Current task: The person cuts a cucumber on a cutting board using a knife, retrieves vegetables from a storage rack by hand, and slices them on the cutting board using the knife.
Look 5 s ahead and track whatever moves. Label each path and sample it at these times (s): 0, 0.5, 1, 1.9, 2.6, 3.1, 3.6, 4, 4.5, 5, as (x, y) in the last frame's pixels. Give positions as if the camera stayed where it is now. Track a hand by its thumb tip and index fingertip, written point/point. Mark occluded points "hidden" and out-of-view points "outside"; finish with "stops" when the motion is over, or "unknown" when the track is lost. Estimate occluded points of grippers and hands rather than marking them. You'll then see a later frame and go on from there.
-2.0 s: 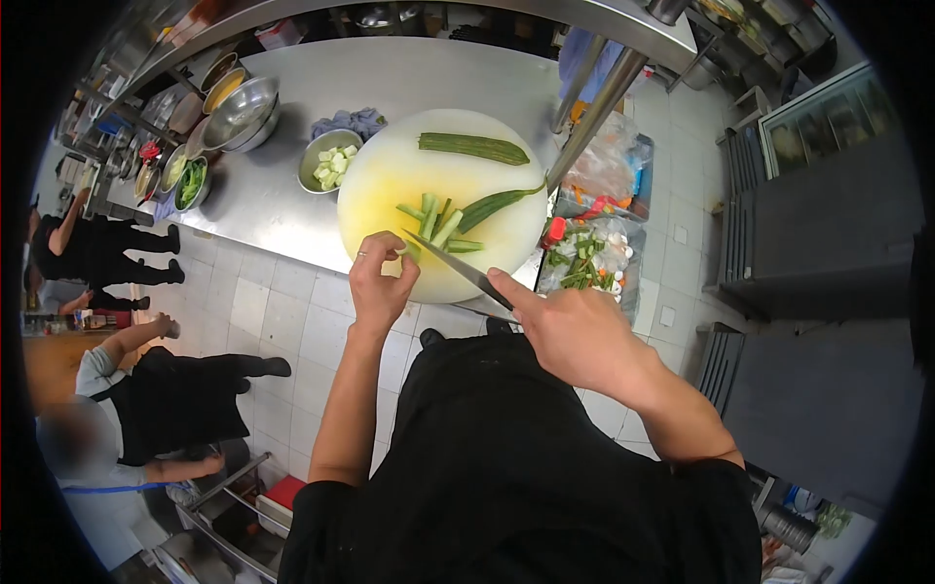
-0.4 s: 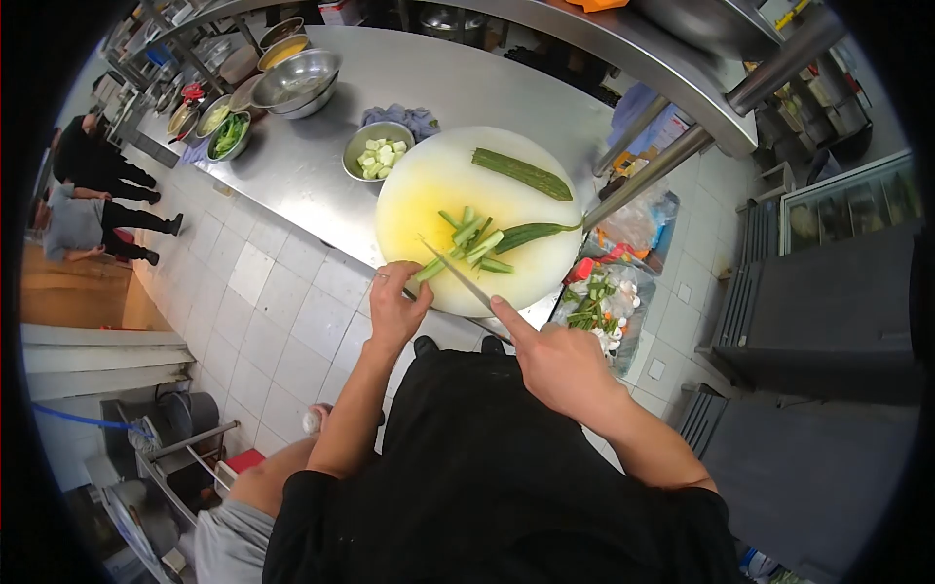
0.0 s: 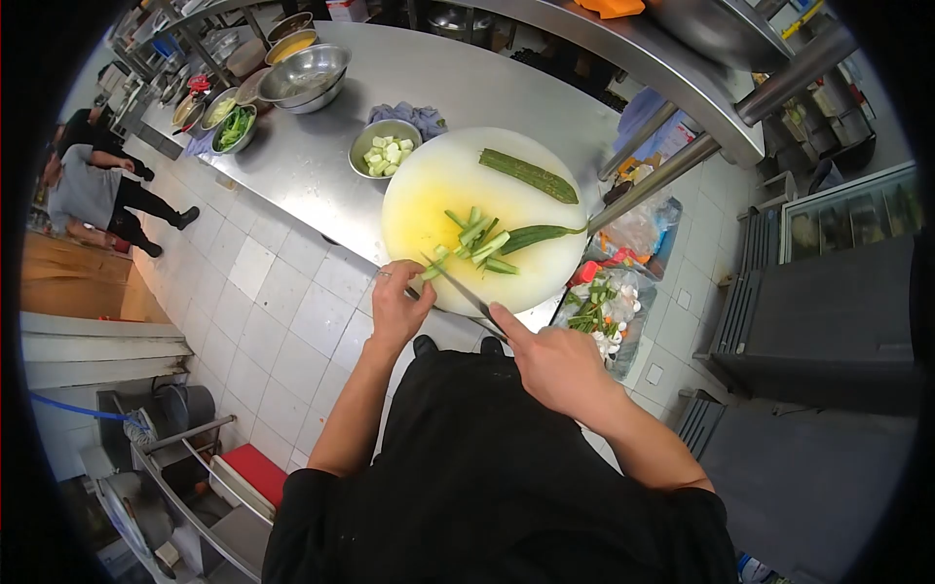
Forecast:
chef's knife: (467, 295) (527, 281) (529, 315) (488, 310) (494, 247) (509, 263) (474, 279) (488, 295) (477, 295) (474, 298)
tapered green cucumber with stem: (535, 235) (535, 235) (535, 235) (520, 194) (425, 235) (431, 249) (418, 260) (433, 274) stops
short pale cucumber piece: (431, 270) (454, 245) (385, 157) hidden hidden hidden hidden hidden hidden hidden
left hand: (427, 281)/(419, 270) (468, 254)/(456, 235) (409, 166)/(397, 161) (508, 214)/(501, 194) (428, 264)/(417, 245) (428, 272)/(418, 247) (425, 267)/(409, 232) (444, 282)/(434, 261) (438, 281)/(428, 270) (436, 283)/(427, 270)
right hand: (522, 351)/(505, 309) (569, 339)/(561, 295) (565, 373)/(562, 334) (531, 348)/(519, 316) (538, 307)/(528, 259) (556, 322)/(542, 272) (516, 306)/(504, 272) (534, 329)/(518, 291) (553, 363)/(520, 317) (554, 362)/(515, 310)

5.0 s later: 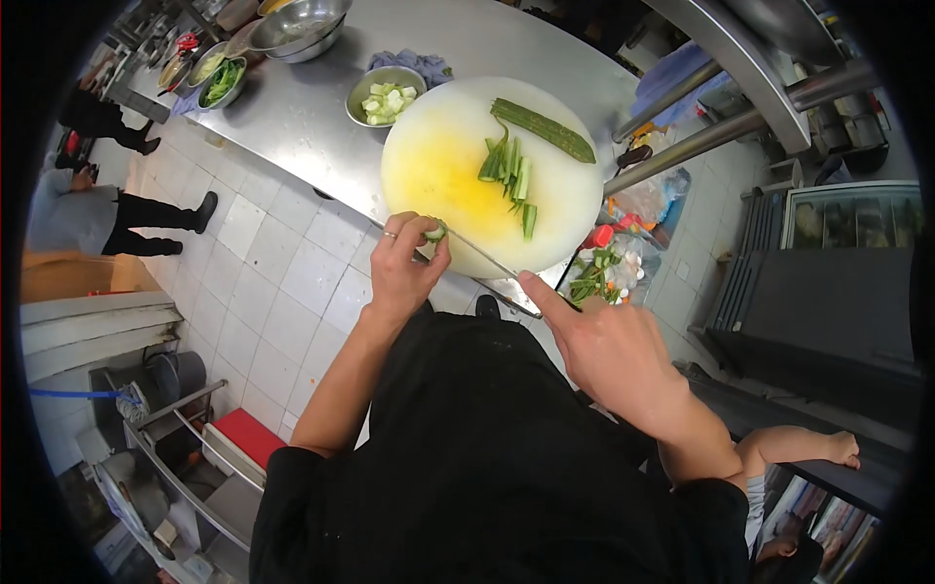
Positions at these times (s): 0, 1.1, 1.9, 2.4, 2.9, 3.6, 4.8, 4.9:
chef's knife: (489, 260) (489, 253) (496, 264) (485, 256) (486, 260) (497, 268) (503, 262) (516, 249)
right hand: (575, 335)/(536, 275) (573, 325)/(537, 270) (570, 341)/(538, 281) (553, 329)/(527, 275) (561, 341)/(534, 282) (551, 329)/(529, 274) (554, 306)/(532, 259) (567, 311)/(545, 261)

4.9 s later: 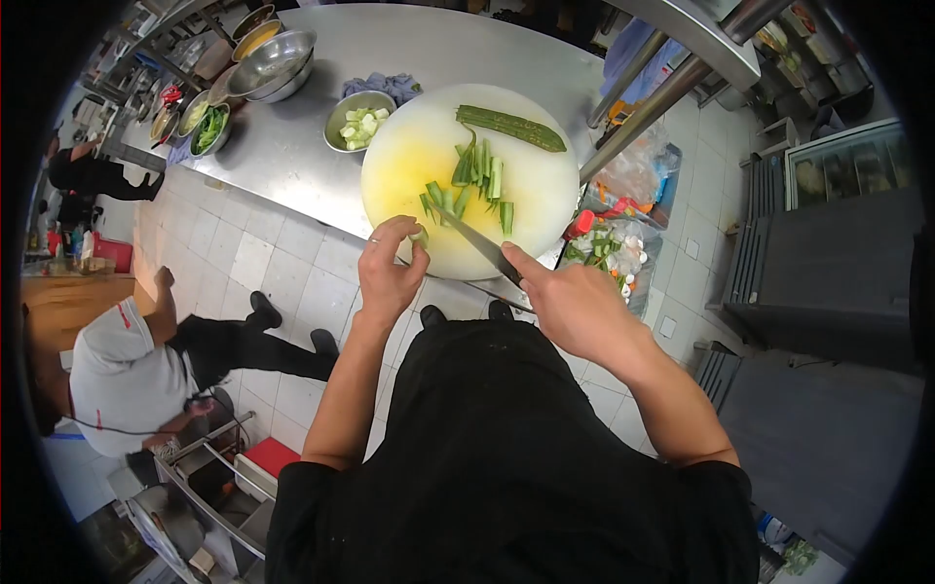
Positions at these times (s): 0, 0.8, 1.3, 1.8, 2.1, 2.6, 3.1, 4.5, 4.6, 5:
chef's knife: (485, 245) (477, 259) (475, 259) (464, 258) (458, 255) (455, 253) (449, 255) (489, 260) (500, 248) (508, 266)
tapered green cucumber with stem: (418, 237) (415, 237) (414, 237) (412, 240) (410, 239) (405, 239) (401, 241) (415, 235) (428, 233) (366, 150)
left hand: (416, 239)/(414, 228) (417, 241)/(413, 232) (415, 242)/(413, 232) (414, 242)/(410, 233) (412, 242)/(409, 234) (407, 245)/(402, 235) (404, 245)/(400, 238) (414, 241)/(405, 225) (431, 234)/(426, 215) (379, 151)/(368, 141)
right hand: (544, 299)/(516, 253) (546, 304)/(513, 262) (516, 291)/(497, 254) (553, 323)/(511, 270) (538, 309)/(503, 263) (544, 323)/(507, 270) (531, 310)/(497, 264) (555, 305)/(530, 264) (561, 297)/(541, 253) (558, 320)/(547, 278)

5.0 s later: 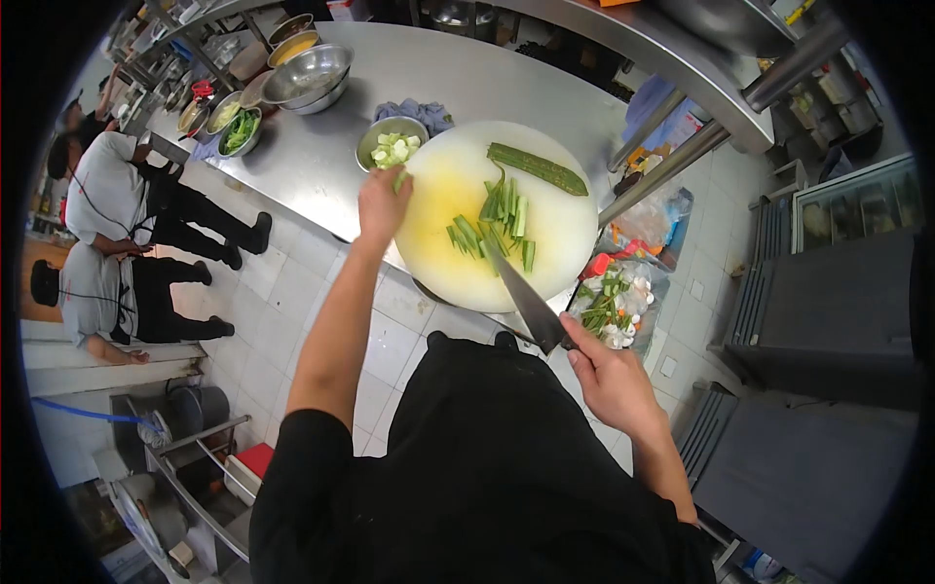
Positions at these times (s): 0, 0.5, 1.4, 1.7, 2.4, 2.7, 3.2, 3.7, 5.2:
chef's knife: (530, 304) (457, 296) (455, 155) (445, 219) (490, 242) (490, 255) (487, 271) (508, 255) (499, 291)
long ridged green cucumber: (539, 168) (545, 168) (450, 225) (452, 225) (439, 261) (443, 265) (447, 262) (455, 258) (457, 277)
left hand: (411, 179)/(401, 168) (529, 165)/(542, 139) (428, 266)/(409, 233) (434, 254)/(419, 222) (450, 267)/(429, 244) (451, 276)/(440, 260) (452, 276)/(442, 259) (462, 271)/(454, 242) (461, 280)/(456, 268)
right hand: (573, 356)/(565, 317) (489, 314)/(478, 283) (507, 244)/(496, 179) (477, 260)/(468, 225) (536, 292)/(527, 252) (538, 307)/(525, 265) (536, 314)/(521, 277) (541, 289)/(536, 254) (571, 358)/(545, 310)

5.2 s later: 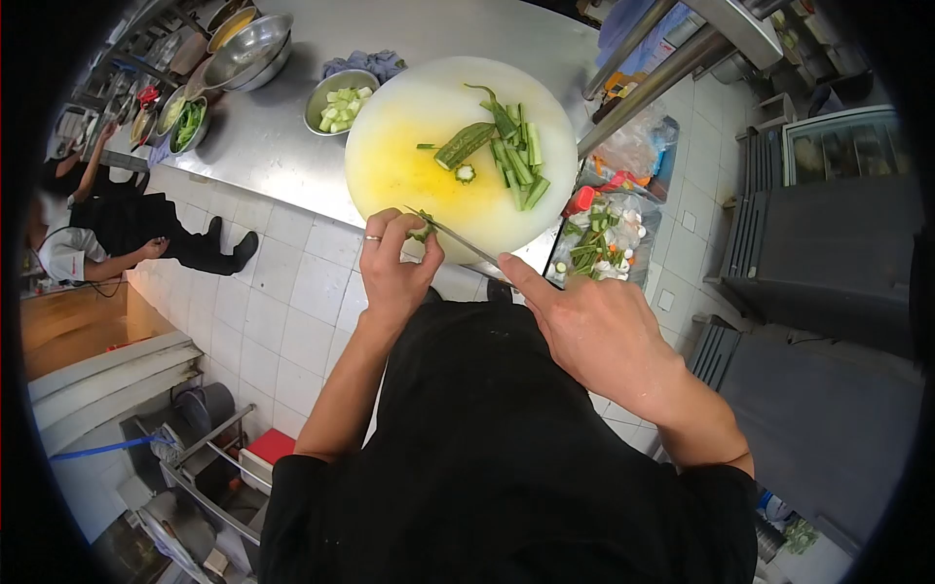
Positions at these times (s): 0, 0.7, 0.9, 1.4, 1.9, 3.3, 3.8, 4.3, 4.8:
chef's knife: (465, 242) (469, 245) (466, 249) (454, 238) (458, 247) (444, 240) (463, 234) (441, 238) (443, 237)
long ridged green cucumber: (419, 231) (412, 229) (410, 229) (410, 230) (405, 228) (398, 218) (395, 214) stops
left hand: (426, 234)/(417, 221) (418, 234)/(411, 220) (418, 233)/(410, 220) (417, 233)/(409, 219) (412, 232)/(406, 220) (405, 224)/(401, 218) (394, 222)/(389, 214) stops
right hand: (559, 313)/(522, 259) (568, 323)/(524, 262) (568, 334)/(521, 274) (523, 291)/(493, 248) (562, 330)/(516, 269) (536, 314)/(496, 255) (525, 297)/(504, 251) (541, 312)/(493, 256) (519, 295)/(485, 246)

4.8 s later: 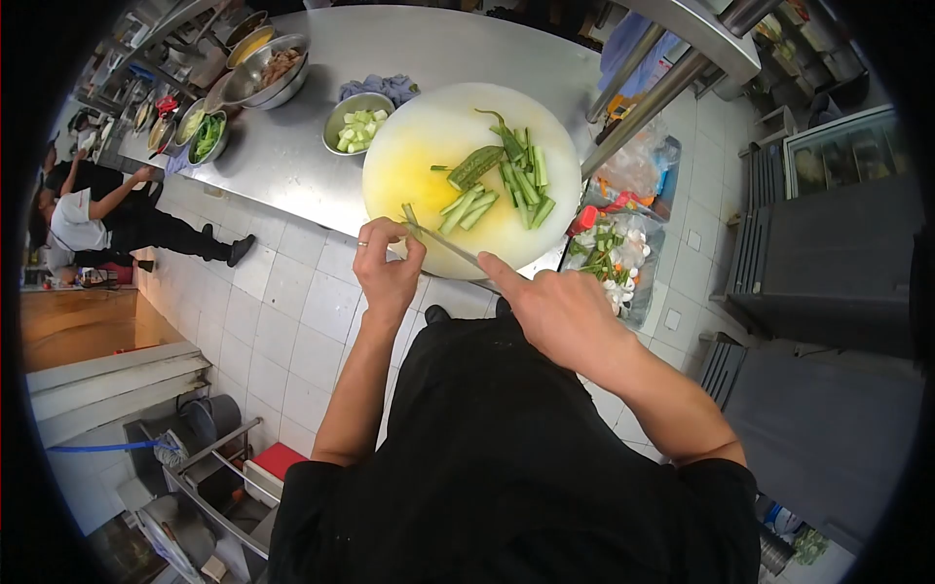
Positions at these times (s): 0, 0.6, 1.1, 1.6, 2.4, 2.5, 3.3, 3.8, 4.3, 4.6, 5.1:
chef's knife: (456, 251) (470, 244) (464, 251) (464, 248) (459, 237) (457, 235) (460, 231) (466, 238) (457, 258) (487, 227) (493, 248)
long ridged green cucumber: (406, 229) (432, 240) (439, 239) (441, 238) (433, 237) (434, 238) (432, 239) (432, 239) (414, 252) (435, 231) (434, 240)
left hand: (408, 237)/(403, 232) (415, 240)/(406, 227) (438, 248)/(435, 238) (439, 249)/(436, 240) (418, 240)/(416, 236) (418, 241)/(417, 237) (415, 245)/(414, 243) (418, 242)/(413, 235) (420, 254)/(411, 246) (437, 234)/(429, 219) (434, 244)/(432, 232)
right hand: (526, 305)/(495, 260) (531, 304)/(506, 259) (546, 321)/(507, 269) (536, 308)/(502, 264) (535, 265)/(491, 235) (517, 248)/(483, 219) (516, 236)/(486, 216) (520, 260)/(497, 228) (517, 299)/(491, 258) (546, 280)/(530, 232) (561, 306)/(519, 265)

